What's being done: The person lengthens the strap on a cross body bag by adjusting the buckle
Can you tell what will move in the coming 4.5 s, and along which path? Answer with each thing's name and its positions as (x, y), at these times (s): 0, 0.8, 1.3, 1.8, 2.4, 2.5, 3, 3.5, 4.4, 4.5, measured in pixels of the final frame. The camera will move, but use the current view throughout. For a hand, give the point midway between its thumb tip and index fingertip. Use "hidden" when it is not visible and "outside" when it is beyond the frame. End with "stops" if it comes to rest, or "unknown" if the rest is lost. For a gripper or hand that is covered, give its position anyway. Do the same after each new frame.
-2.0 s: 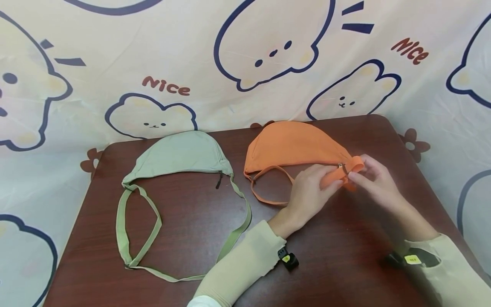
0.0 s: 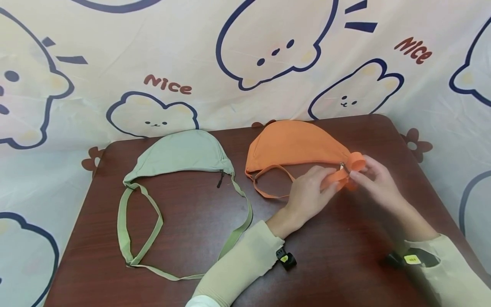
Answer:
left hand: (333, 177) (328, 177) (323, 179) (327, 175) (325, 177) (323, 177) (320, 175) stops
right hand: (342, 167) (341, 167) (345, 166) (337, 170) (335, 172) (336, 171) (338, 169) (338, 168) (327, 171) (327, 172)

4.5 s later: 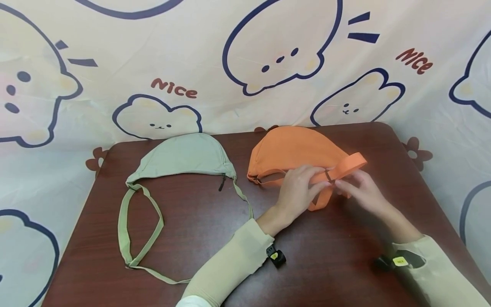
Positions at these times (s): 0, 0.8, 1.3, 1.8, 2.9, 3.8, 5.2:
left hand: (323, 177) (323, 178) (324, 180) (324, 179) (308, 178) (306, 178) (308, 182)
right hand: (329, 178) (333, 171) (334, 173) (332, 178) (337, 174) (336, 159) (325, 181)

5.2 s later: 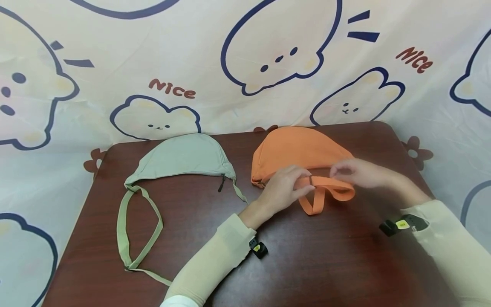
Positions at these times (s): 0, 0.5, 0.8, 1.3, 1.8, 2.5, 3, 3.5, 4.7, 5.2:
left hand: (308, 183) (310, 184) (308, 183) (306, 181) (299, 177) (292, 176) (293, 176) (297, 175) stops
right hand: (326, 181) (335, 179) (344, 179) (355, 181) (374, 178) (383, 176) (382, 177) (367, 174) (305, 174) (303, 175)

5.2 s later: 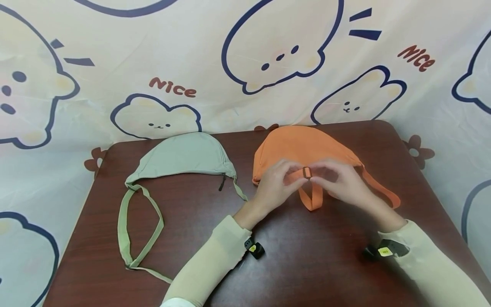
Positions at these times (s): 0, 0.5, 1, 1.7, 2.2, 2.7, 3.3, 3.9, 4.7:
left hand: (299, 175) (291, 177) (287, 173) (287, 173) (288, 174) (281, 178) (283, 177) (279, 179) (274, 183)
right hand: (304, 174) (305, 173) (303, 172) (300, 172) (294, 174) (295, 172) (289, 173) stops

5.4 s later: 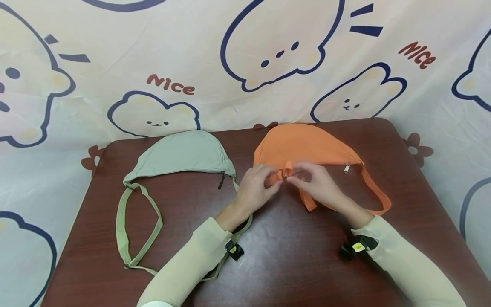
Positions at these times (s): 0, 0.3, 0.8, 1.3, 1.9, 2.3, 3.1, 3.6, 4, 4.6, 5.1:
left hand: (275, 177) (275, 178) (268, 185) (270, 181) (269, 178) (271, 177) (271, 178) (270, 182) (267, 186) stops
right hand: (282, 176) (278, 179) (278, 180) (279, 177) (277, 177) (276, 180) (277, 181) (285, 182) (293, 183) (318, 186) (323, 191)

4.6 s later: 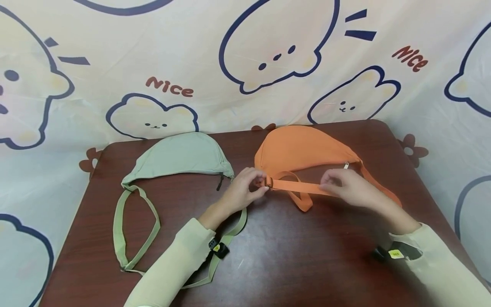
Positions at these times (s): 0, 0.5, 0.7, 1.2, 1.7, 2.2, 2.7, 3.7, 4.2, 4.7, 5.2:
left hand: (262, 185) (264, 185) (264, 185) (265, 189) (266, 202) (259, 174) (253, 165) (253, 164) (250, 158) stops
right hand: (315, 187) (320, 191) (320, 191) (319, 193) (320, 221) (309, 229) (298, 231) (300, 252) (325, 280) (329, 284) (304, 263)

